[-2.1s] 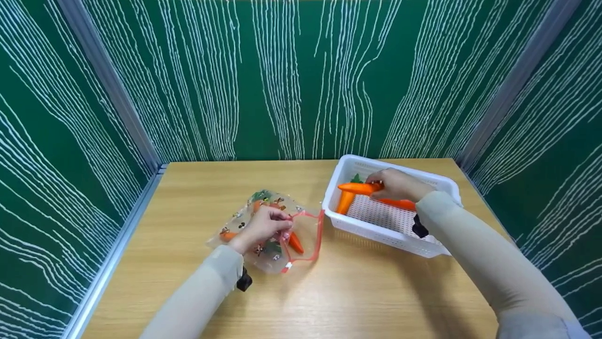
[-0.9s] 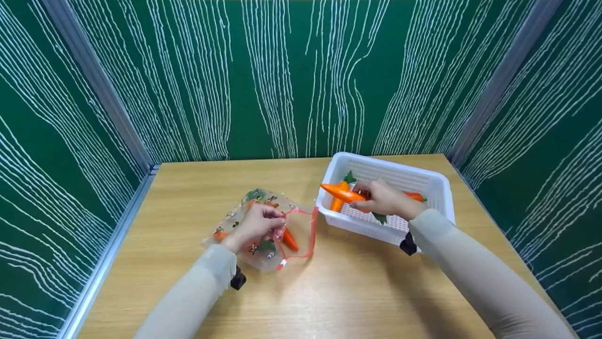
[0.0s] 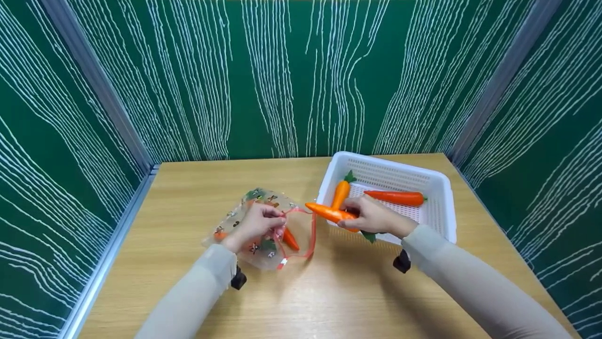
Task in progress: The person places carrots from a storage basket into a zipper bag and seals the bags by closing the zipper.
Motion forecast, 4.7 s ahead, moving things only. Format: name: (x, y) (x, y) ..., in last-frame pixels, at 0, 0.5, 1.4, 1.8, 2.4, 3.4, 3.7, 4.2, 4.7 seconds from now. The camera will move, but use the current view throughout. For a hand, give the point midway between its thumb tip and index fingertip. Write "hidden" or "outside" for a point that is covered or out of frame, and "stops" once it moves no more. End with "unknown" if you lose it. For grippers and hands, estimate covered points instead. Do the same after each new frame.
orange toy carrot with green leaves: (332, 214) (325, 228) (311, 238) (307, 234) (300, 232) (288, 235) stops
right hand: (348, 217) (343, 231) (330, 243) (324, 237) (320, 236) (312, 237) (308, 237) (302, 235) (303, 235)

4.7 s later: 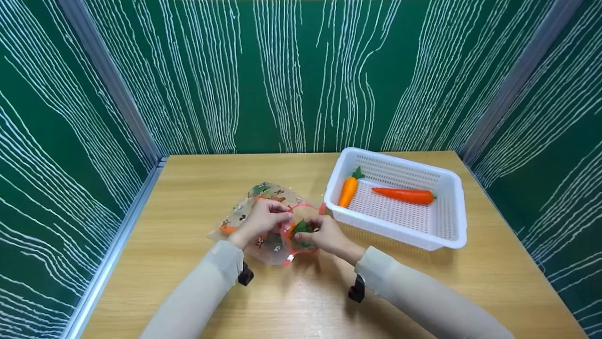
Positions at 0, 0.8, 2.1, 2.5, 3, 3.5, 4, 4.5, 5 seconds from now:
right hand: (309, 231) (313, 230) (326, 221) (338, 211) (356, 209) (362, 215) (359, 217) (355, 220) (360, 200)

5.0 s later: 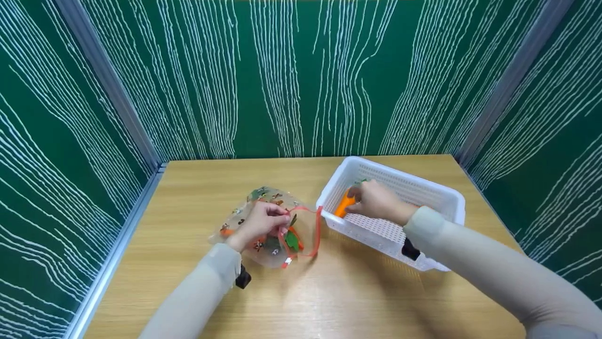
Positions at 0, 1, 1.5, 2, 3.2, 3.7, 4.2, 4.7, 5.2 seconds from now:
long red-orange toy carrot: (403, 202) (403, 202) (403, 202) (403, 208) (392, 201) (379, 193) (375, 193) (367, 199) (359, 206)
right hand: (358, 203) (379, 186) (392, 193) (399, 204) (394, 201) (386, 194) (381, 195) (372, 202) (363, 209)

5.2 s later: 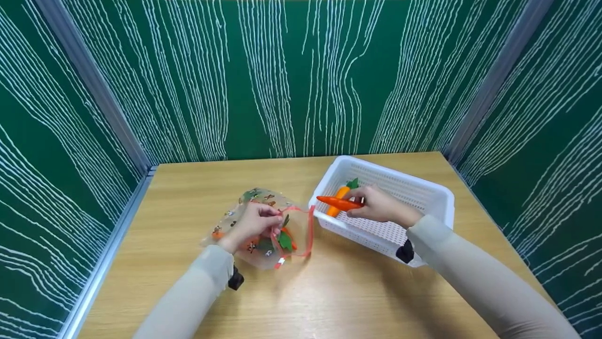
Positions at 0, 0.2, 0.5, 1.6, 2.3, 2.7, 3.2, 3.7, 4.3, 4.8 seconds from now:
long red-orange toy carrot: (348, 205) (344, 209) (337, 214) (319, 238) (306, 245) (294, 243) (284, 243) (278, 240) stops
right hand: (356, 208) (352, 211) (346, 215) (329, 238) (319, 246) (312, 243) (303, 242) (295, 240) (295, 239) (300, 236)

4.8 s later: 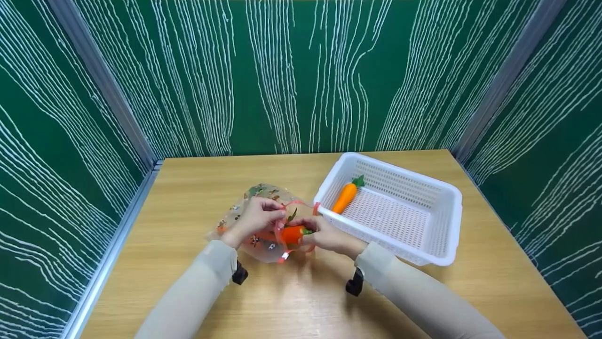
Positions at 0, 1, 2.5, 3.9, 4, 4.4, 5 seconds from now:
long red-orange toy carrot: (277, 236) (267, 237) stops
right hand: (304, 232) (297, 234) (324, 208) (349, 188) (351, 189) (355, 196) (357, 199)

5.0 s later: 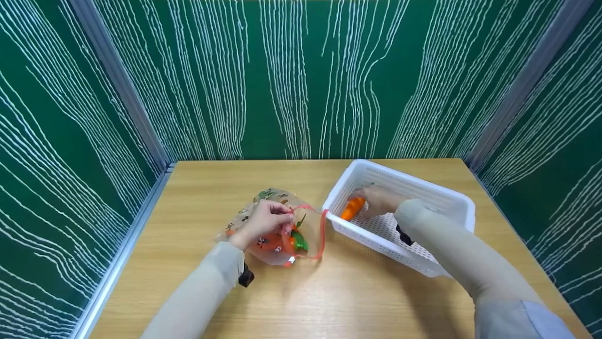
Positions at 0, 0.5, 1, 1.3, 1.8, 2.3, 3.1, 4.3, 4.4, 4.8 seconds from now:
orange toy carrot with green leaves: (354, 207) (355, 208) (362, 216) (364, 212) (366, 201) (364, 196) (361, 196) (343, 228) (340, 230) (332, 239)
right hand: (367, 207) (372, 206) (376, 214) (381, 210) (381, 204) (378, 200) (375, 203) (357, 232) (356, 236) (347, 246)

